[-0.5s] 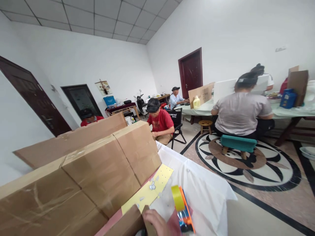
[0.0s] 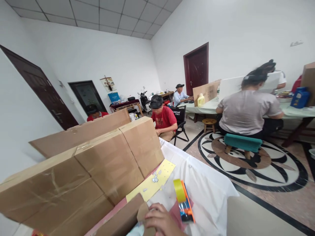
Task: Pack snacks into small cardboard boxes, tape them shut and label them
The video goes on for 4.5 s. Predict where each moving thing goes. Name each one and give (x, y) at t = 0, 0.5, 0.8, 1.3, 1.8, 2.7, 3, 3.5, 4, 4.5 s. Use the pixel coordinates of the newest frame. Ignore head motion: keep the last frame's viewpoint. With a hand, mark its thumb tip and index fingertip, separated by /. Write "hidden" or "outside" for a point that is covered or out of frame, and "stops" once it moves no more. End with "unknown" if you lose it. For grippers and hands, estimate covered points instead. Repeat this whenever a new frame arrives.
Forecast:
small taped cardboard box: (127, 221) outside outside outside outside outside stops
right hand: outside/(143, 230) (152, 228)/(147, 211) (153, 226)/(151, 212) (180, 194)/(180, 192) (177, 198)/(177, 199) stops

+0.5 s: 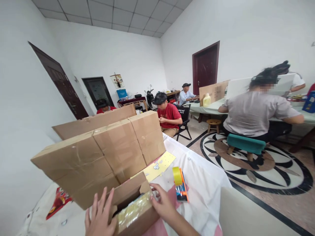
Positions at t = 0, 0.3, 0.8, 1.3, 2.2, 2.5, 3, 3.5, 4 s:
small taped cardboard box: (132, 206) (137, 212) (132, 210) (131, 213) stops
left hand: (109, 213)/(112, 190) (123, 210)/(127, 198) (133, 224)/(130, 203) (131, 225)/(131, 204) (133, 222)/(130, 205) stops
right hand: (152, 198)/(149, 185) (153, 197)/(152, 187) (177, 177)/(178, 176) (175, 181)/(175, 183) stops

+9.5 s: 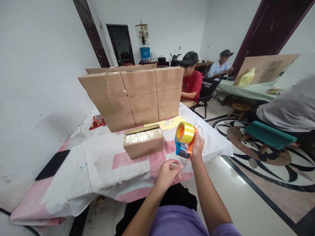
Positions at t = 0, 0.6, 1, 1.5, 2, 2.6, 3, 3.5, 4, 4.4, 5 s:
orange and blue tape dispenser with yellow roll: (181, 143) (174, 154) (174, 155) (181, 145) (182, 155) (197, 145) (181, 133) stops
strip of clear tape: hidden hidden hidden (176, 162) (176, 174) (143, 168) (147, 155) (150, 153) (158, 124) (153, 128) hidden
left hand: (184, 164)/(181, 165) (174, 151)/(169, 129) (170, 151)/(166, 137) (175, 163)/(173, 170) (175, 171)/(175, 178) (141, 161)/(141, 162) (146, 148)/(142, 145) (149, 151)/(146, 145) (150, 141)/(148, 129) (149, 143)/(150, 132) (149, 142)/(152, 135)

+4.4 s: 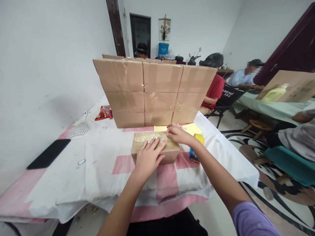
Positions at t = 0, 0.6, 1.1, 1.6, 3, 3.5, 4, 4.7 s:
left hand: (162, 154)/(165, 141) (162, 153)/(167, 145) (166, 153)/(176, 148) (165, 154)/(176, 149) (169, 153)/(176, 148) (170, 153)/(176, 148) (169, 154)/(176, 148) (163, 159)/(171, 155)
right hand: (168, 133)/(168, 136) (178, 125)/(181, 119) (199, 127)/(199, 128) (175, 129)/(175, 128) (173, 128)/(175, 126) unknown

